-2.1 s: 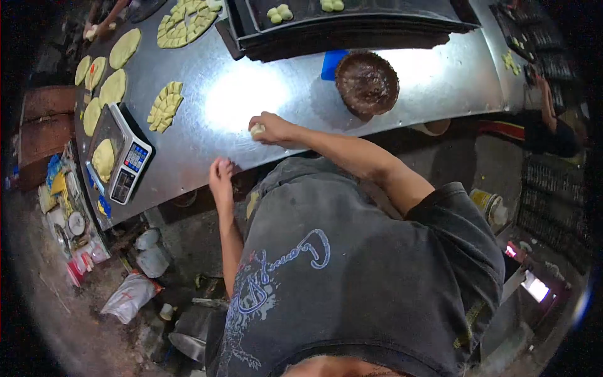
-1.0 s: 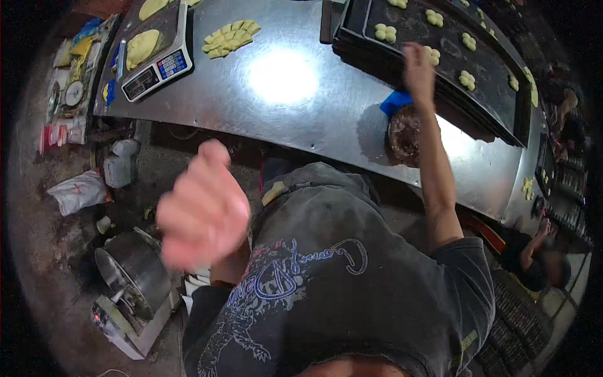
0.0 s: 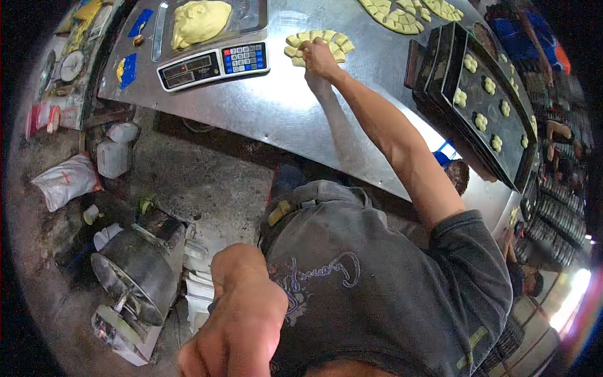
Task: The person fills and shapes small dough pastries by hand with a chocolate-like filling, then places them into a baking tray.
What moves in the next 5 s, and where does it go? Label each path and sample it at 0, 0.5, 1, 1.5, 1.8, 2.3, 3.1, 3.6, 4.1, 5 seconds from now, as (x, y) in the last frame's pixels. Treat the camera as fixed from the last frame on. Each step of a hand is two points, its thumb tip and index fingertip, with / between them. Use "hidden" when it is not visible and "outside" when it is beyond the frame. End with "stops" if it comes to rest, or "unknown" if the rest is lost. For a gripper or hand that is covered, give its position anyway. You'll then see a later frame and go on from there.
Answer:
small yellow dough piece: hidden hidden hidden hidden hidden hidden (357, 141) (361, 165) (405, 158) (430, 190)
small yellow dough piece: hidden hidden hidden hidden hidden hidden (349, 129) (340, 119) stops
small yellow dough piece: hidden hidden hidden hidden hidden (366, 127) (335, 92) (335, 87) stops
left hand: outside (126, 243)/(193, 229) (178, 149)/(209, 158) (344, 132)/(337, 117) (391, 144)/(392, 123) (387, 149)/(385, 129) (351, 115)/(351, 106) (341, 119)/(341, 112) (395, 149)/(392, 145) (422, 184)/(421, 164)
right hand: (303, 56)/(301, 47) (350, 115)/(346, 109) (326, 57)/(335, 55) (355, 133)/(350, 123) (426, 147)/(429, 131) (474, 160)/(480, 159) (383, 133)/(387, 122) (358, 162)/(361, 149) (399, 167)/(411, 150) (426, 188)/(422, 174)

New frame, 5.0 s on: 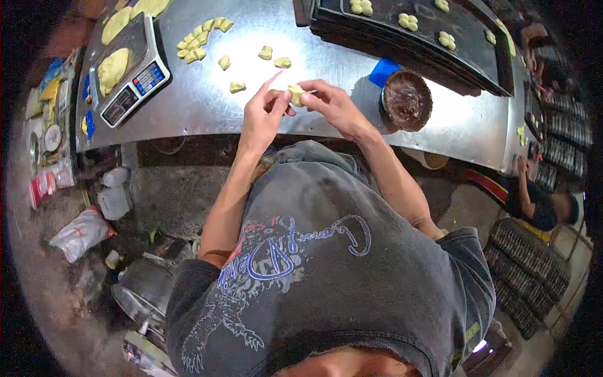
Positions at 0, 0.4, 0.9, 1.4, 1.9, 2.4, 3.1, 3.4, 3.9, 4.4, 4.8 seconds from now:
small yellow dough piece: (296, 94) (329, 80) (403, 126) (394, 104) (384, 103) (320, 79) (346, 89) (355, 96) (352, 97) (304, 91) (298, 81)
left hand: (291, 95)/(287, 76) (340, 93)/(344, 64) (407, 146)/(409, 96) (369, 94)/(380, 105) (375, 95)/(378, 98) (296, 74)/(307, 69) (344, 96)/(348, 73) (364, 90)/(362, 67) (362, 112)/(363, 91) (292, 81)/(320, 97) (295, 80)/(312, 75)
right hand: (302, 97)/(297, 87) (317, 85)/(318, 75) (412, 119)/(405, 115) (400, 96)/(398, 98) (401, 98)/(388, 95) (349, 69)/(333, 66) (363, 87)/(353, 81) (362, 111)/(363, 94) (365, 95)/(365, 93) (312, 113)/(312, 96) (298, 72)/(298, 68)

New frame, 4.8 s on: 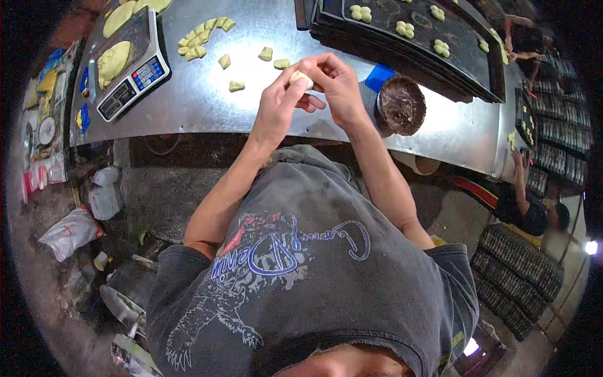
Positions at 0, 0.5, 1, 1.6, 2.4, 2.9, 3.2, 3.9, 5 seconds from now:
small yellow dough piece: (301, 80) (287, 91) (285, 95) stops
small yellow dough piece: (281, 64) (281, 64) (262, 63) (327, 63) (388, 116) (388, 109) (344, 98) (322, 85) (342, 99)
left hand: (301, 76)/(317, 73) (218, 82)/(224, 79) (172, 99)/(185, 91) (334, 60)/(338, 44) (373, 105)/(373, 115) (379, 101)/(383, 107) (331, 91)/(335, 91) (319, 85)/(326, 77) (349, 103)/(352, 89)
right hand: (303, 70)/(302, 67) (284, 100)/(285, 82) (253, 63)/(254, 60) (319, 76)/(317, 64) (394, 115)/(394, 112) (407, 103)/(393, 98) (358, 88)/(349, 88) (336, 80)/(332, 82) (353, 100)/(352, 94)

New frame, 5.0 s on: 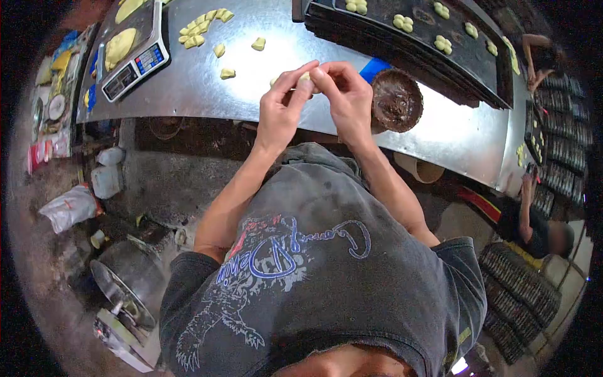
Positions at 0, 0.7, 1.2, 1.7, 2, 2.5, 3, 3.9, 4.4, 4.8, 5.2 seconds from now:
small yellow dough piece: (306, 77) (280, 75) (270, 62) (271, 71) stops
small yellow dough piece: (258, 43) (258, 43) (258, 43) (258, 43) (247, 47) (265, 59) (363, 108) (391, 84) (285, 49) (270, 47) (309, 59)
left hand: (307, 78)/(315, 67) (243, 63)/(290, 73) (192, 84)/(204, 80) (157, 107)/(170, 100) (154, 95)/(166, 88) (252, 60)/(256, 55) (384, 124)/(388, 98) (367, 92)/(366, 85) (282, 55)/(288, 47) (269, 53)/(273, 49) (306, 60)/(303, 59)
right hand: (312, 76)/(315, 72) (283, 72)/(283, 59) (266, 67)/(266, 56) (253, 65)/(263, 52) (243, 50)/(246, 45) (267, 62)/(272, 57) (366, 99)/(362, 94) (406, 80)/(390, 75) (290, 63)/(294, 54) (282, 53)/(281, 42) (321, 57)/(315, 60)

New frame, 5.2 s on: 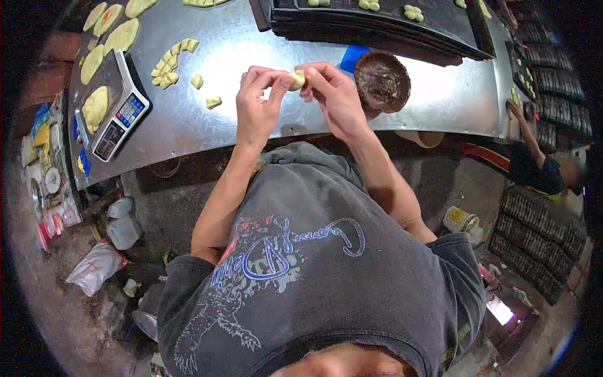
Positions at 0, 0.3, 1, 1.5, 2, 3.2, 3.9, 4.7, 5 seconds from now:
small yellow dough piece: (297, 80) (302, 84) (286, 97) (255, 103) (270, 99) hidden (272, 99) stops
small yellow dough piece: (213, 102) (213, 102) (213, 102) (213, 102) (213, 102) (250, 103) (367, 92) (372, 80) (345, 75)
left hand: (292, 78)/(288, 77) (301, 64)/(306, 77) (266, 82)/(287, 81) (219, 97)/(264, 97) (174, 129)/(184, 122) (211, 94)/(220, 67) (346, 85)/(340, 91) (246, 97)/(239, 91) (258, 99)/(264, 90)
right hand: (307, 72)/(301, 76) (303, 103)/(307, 96) (290, 104)/(289, 89) (254, 94)/(255, 83) (263, 105)/(268, 98) (245, 107)/(238, 96) (370, 85)/(369, 87) (389, 79)/(378, 79) (358, 73)/(346, 73)

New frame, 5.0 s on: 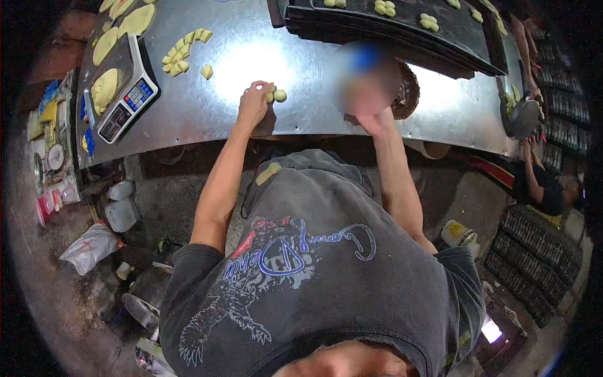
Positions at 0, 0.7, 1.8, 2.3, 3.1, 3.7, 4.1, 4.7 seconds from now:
small yellow dough piece: (269, 97) (269, 97) (269, 97) (269, 97) (269, 97) (268, 97) (341, 58) (450, 26)
small yellow dough piece: (270, 89) hidden hidden hidden (250, 86) (270, 92) (342, 52) (451, 21)
small yellow dough piece: (280, 95) (280, 95) (280, 95) (280, 95) (280, 95) (275, 98) (350, 59) (455, 29)
small yellow dough piece: (355, 78) (267, 65) (291, 91) (261, 80) (277, 64) (279, 93) (349, 56) (454, 25)
left hand: (265, 95)/(272, 86) (252, 78)/(250, 63) (286, 78)/(298, 82) (237, 67)/(260, 66) (231, 81)/(225, 69) (267, 102)/(266, 89) (237, 105)/(225, 95) (250, 144)/(244, 141)
right hand: (367, 77)/(355, 76) (270, 74)/(265, 58) (294, 104)/(301, 85) (259, 86)/(260, 77) (262, 71)/(263, 58) (272, 98)/(272, 90) (260, 106)/(264, 84) (445, 24)/(449, 17)

